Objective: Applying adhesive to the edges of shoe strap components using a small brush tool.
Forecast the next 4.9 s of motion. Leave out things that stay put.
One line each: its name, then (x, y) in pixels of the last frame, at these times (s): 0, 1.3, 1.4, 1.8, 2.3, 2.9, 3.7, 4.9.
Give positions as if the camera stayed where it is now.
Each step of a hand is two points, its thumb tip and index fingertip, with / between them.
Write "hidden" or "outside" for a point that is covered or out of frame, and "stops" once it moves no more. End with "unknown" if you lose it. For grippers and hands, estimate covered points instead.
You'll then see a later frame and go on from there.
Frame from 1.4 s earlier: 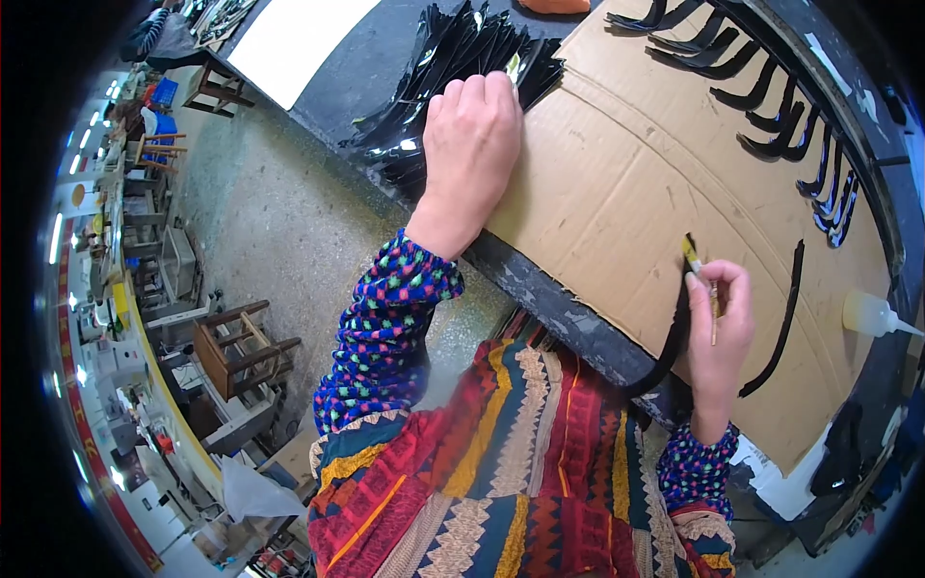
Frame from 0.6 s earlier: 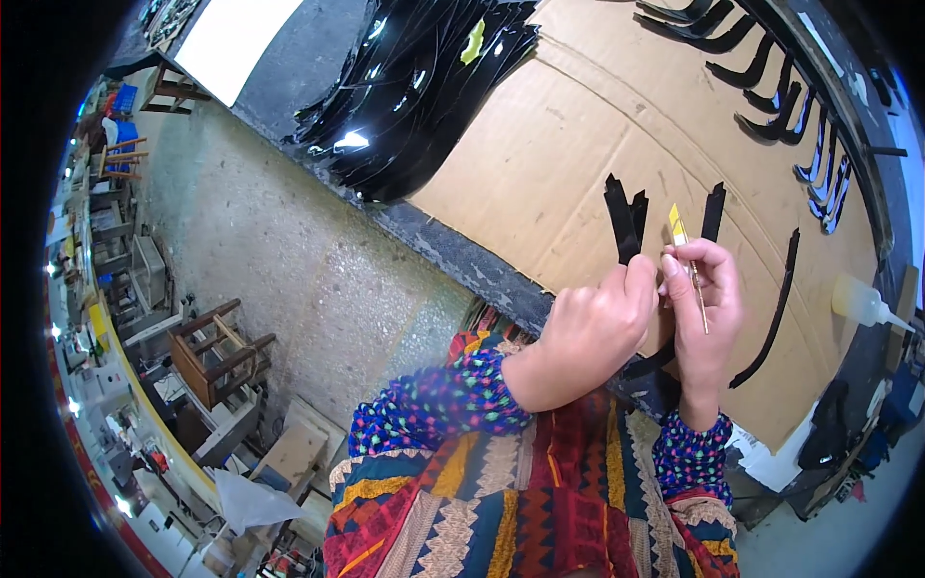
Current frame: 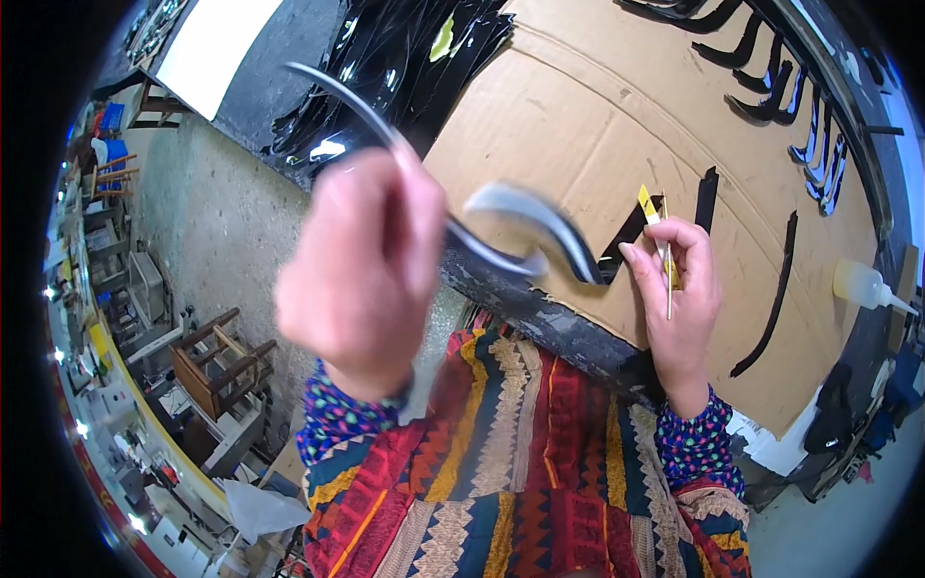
yellow and white marking template strip: (656, 228) (677, 219) (674, 220) (694, 231) (650, 277) (635, 264) (634, 265) (619, 267)
thin gold applicator stick: (668, 263) (699, 267) (697, 268) (720, 275) (666, 289) (652, 285) (655, 293) (638, 293)
curved black shoe strap: (590, 270) (610, 288) (616, 289) (656, 328) (610, 270) stops
curved black shoe strap: (412, 166) (506, 193) stops
left hand: (420, 150)/(408, 165) (570, 337)/(606, 323) (573, 338)/(609, 322) (635, 353)/(661, 322) (581, 314)/(599, 277) (566, 300)/(588, 263) (572, 297)/(592, 258) (586, 320)/(587, 269)
right hand: (629, 249)/(655, 232) (674, 241)/(678, 219) (672, 241)/(675, 219) (692, 245)/(699, 221) (648, 290)/(658, 275) (636, 274)/(645, 258) (637, 278)/(646, 264) (619, 279)/(630, 267)

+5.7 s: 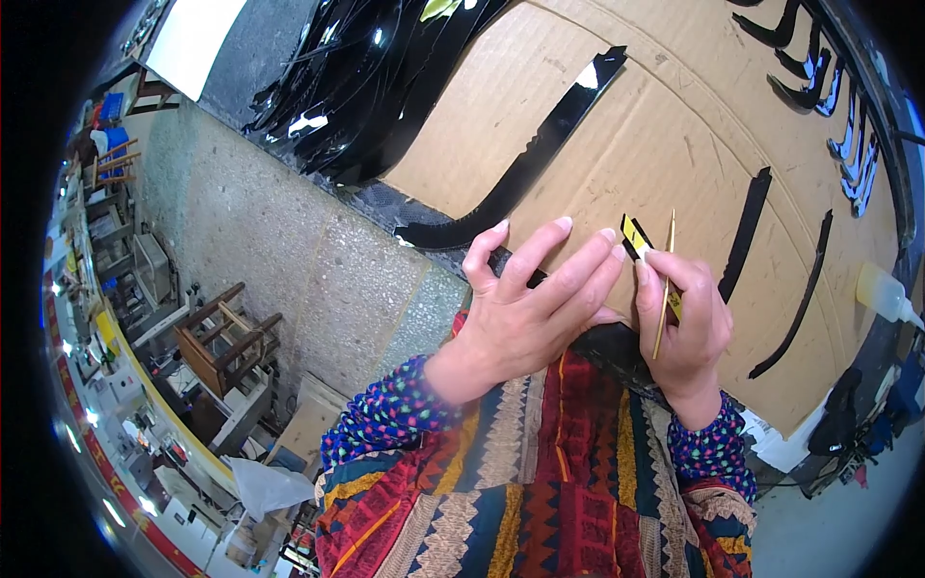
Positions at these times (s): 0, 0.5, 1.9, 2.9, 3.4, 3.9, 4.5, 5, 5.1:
thin gold applicator stick: (665, 285) (666, 284) (665, 279) (692, 295) (716, 280) (707, 271) (702, 262) (695, 259) (694, 258)
left hand: (607, 312)/(611, 254) (605, 313)/(612, 257) (600, 301)/(604, 255) (602, 289)/(640, 245) (605, 287)/(640, 244) (603, 290)/(638, 249) (599, 288)/(641, 248) stops
right hand: (645, 266)/(660, 255) (644, 266)/(661, 254) (644, 264)/(660, 249) (677, 291)/(690, 273) (710, 269)/(672, 250) (695, 257)/(661, 250) (690, 247)/(663, 254) (686, 243)/(656, 249) unknown

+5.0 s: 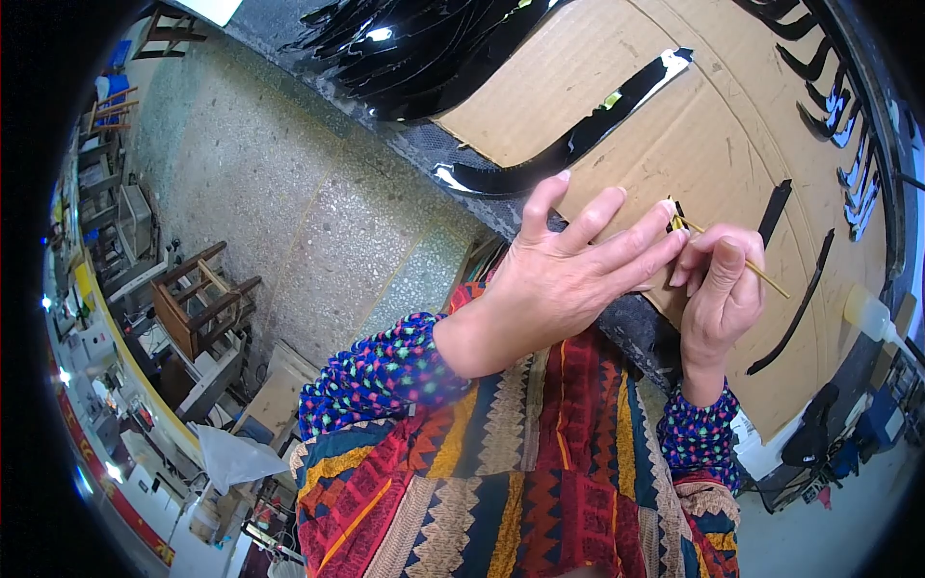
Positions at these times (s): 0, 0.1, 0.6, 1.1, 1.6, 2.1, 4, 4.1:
yellow and white marking template strip: (681, 233) (681, 233) (681, 233) (672, 231) (701, 212) (744, 151) (745, 116) (745, 116)
thin gold applicator stick: (734, 256) (733, 255) (728, 249) (699, 256) (742, 234) (797, 204) (819, 283) (819, 283)
curved black shoe strap: (681, 215) (681, 215) (681, 215) (687, 246) (691, 291) (687, 216) (802, 258) (802, 257)
left hand: (626, 273)/(673, 235) (626, 271)/(672, 236) (623, 268)/(666, 232) (625, 260)/(664, 221) (673, 233)/(679, 201) (643, 153)/(648, 131) (727, 158)/(734, 187) (727, 158)/(734, 187)

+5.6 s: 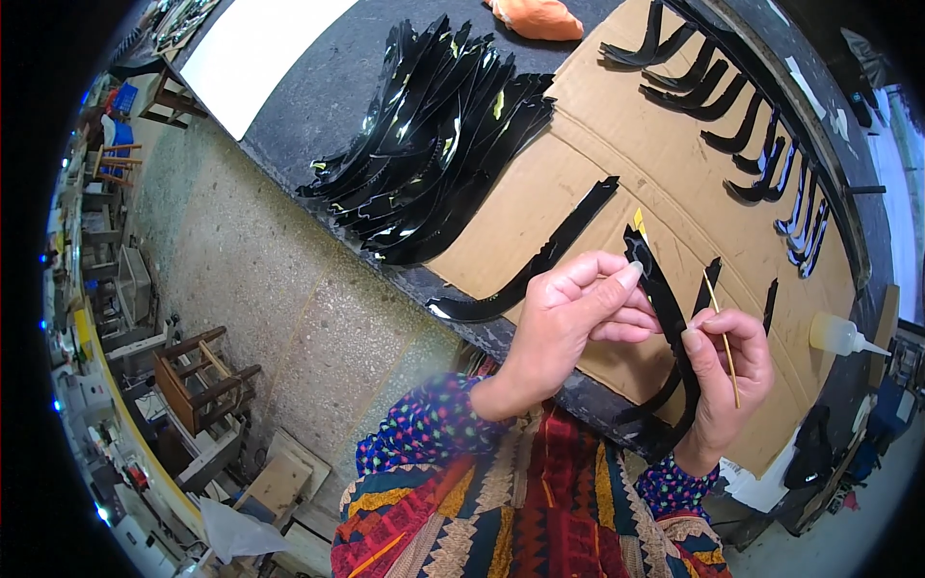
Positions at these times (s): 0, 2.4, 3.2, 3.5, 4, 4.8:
thin gold applicator stick: (724, 337) hidden (665, 296) (660, 303) (663, 307) (688, 318)
curved black shoe strap: (676, 332) (666, 326) (603, 334) (643, 367) (642, 364) (639, 347)
left hand: (624, 265)/(639, 277) (618, 261)/(634, 273) (581, 259)/(583, 274) (631, 303)/(628, 312) (626, 303)/(627, 309) (618, 285)/(624, 297)

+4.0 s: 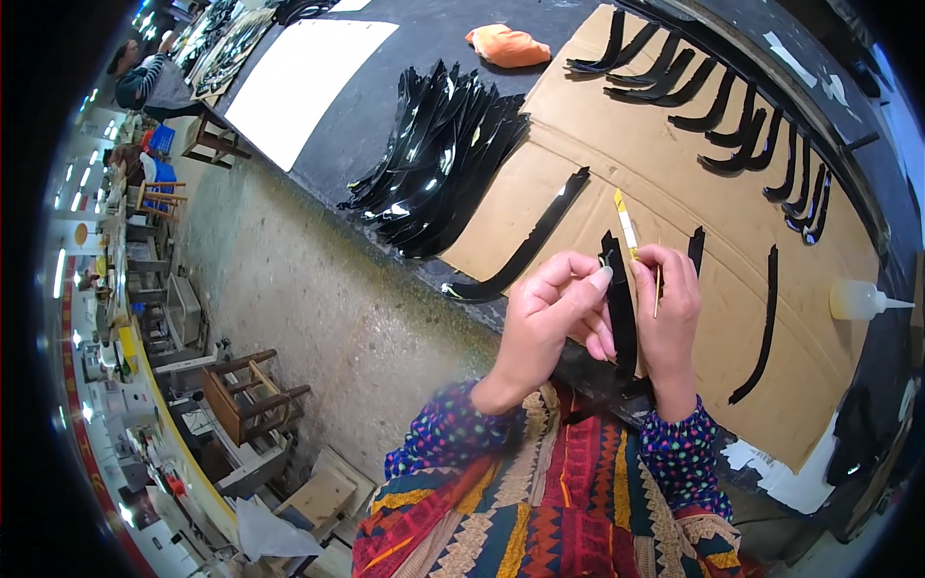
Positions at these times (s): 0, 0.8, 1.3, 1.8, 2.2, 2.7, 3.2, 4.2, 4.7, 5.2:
thin gold applicator stick: (658, 286) (683, 294) (713, 293) (676, 282) (654, 283) (651, 283) (654, 280) (670, 289) hidden hidden
curved black shoe strap: (695, 256) (695, 256) (680, 322) (628, 325) (597, 299) (597, 296) (602, 300) (617, 309) hidden hidden
curved black shoe strap: (624, 329) (616, 313) (607, 312) (578, 295) (558, 287) (559, 288) (562, 292) (572, 296) stops
left hand: (598, 272)/(606, 281) (592, 258)/(604, 272) (589, 254)/(599, 272) (567, 254)/(578, 266) (556, 256)/(564, 267) (557, 254)/(568, 266) (563, 251)/(574, 265) (584, 252)/(596, 264) stops
right hand: (641, 266)/(647, 257) (666, 267)/(673, 257) (691, 281)/(708, 270) (634, 289)/(655, 254) (612, 287)/(634, 252) (611, 281)/(631, 250) (615, 278)/(635, 248) (631, 284)/(654, 256) unknown

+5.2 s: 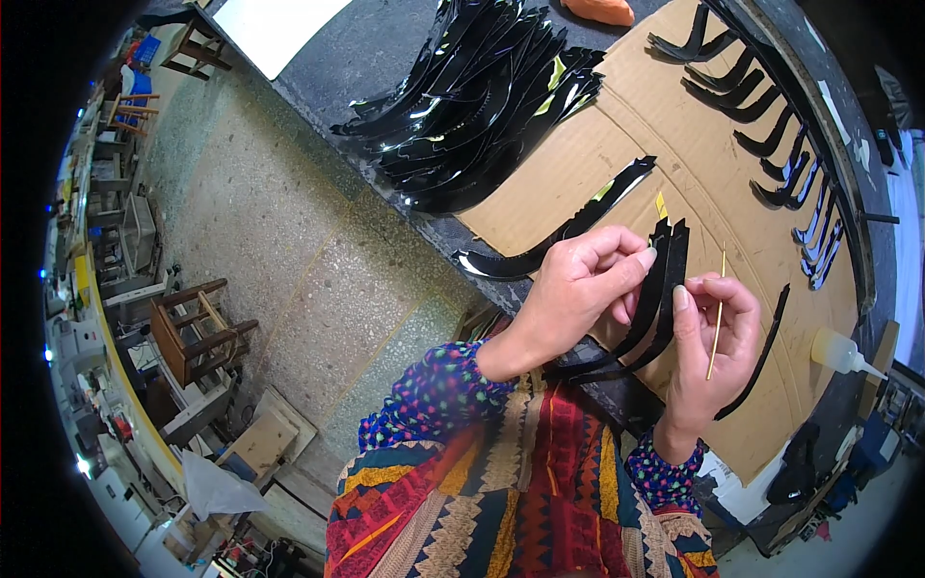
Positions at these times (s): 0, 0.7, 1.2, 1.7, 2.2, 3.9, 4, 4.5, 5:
thin gold applicator stick: hidden (783, 339) (772, 363) (719, 299) (709, 293) stops
curved black shoe strap: (571, 230) (571, 230) (617, 192) (628, 272) (634, 277) (638, 281) stops
curved black shoe strap: (763, 358) (768, 333) (744, 336) (677, 307) (665, 305) stops
left hand: (646, 255)/(649, 266) (643, 248)/(633, 238) (615, 194)/(602, 175) (639, 256)/(635, 248) (644, 265)/(642, 252) (649, 264)/(648, 251) stops

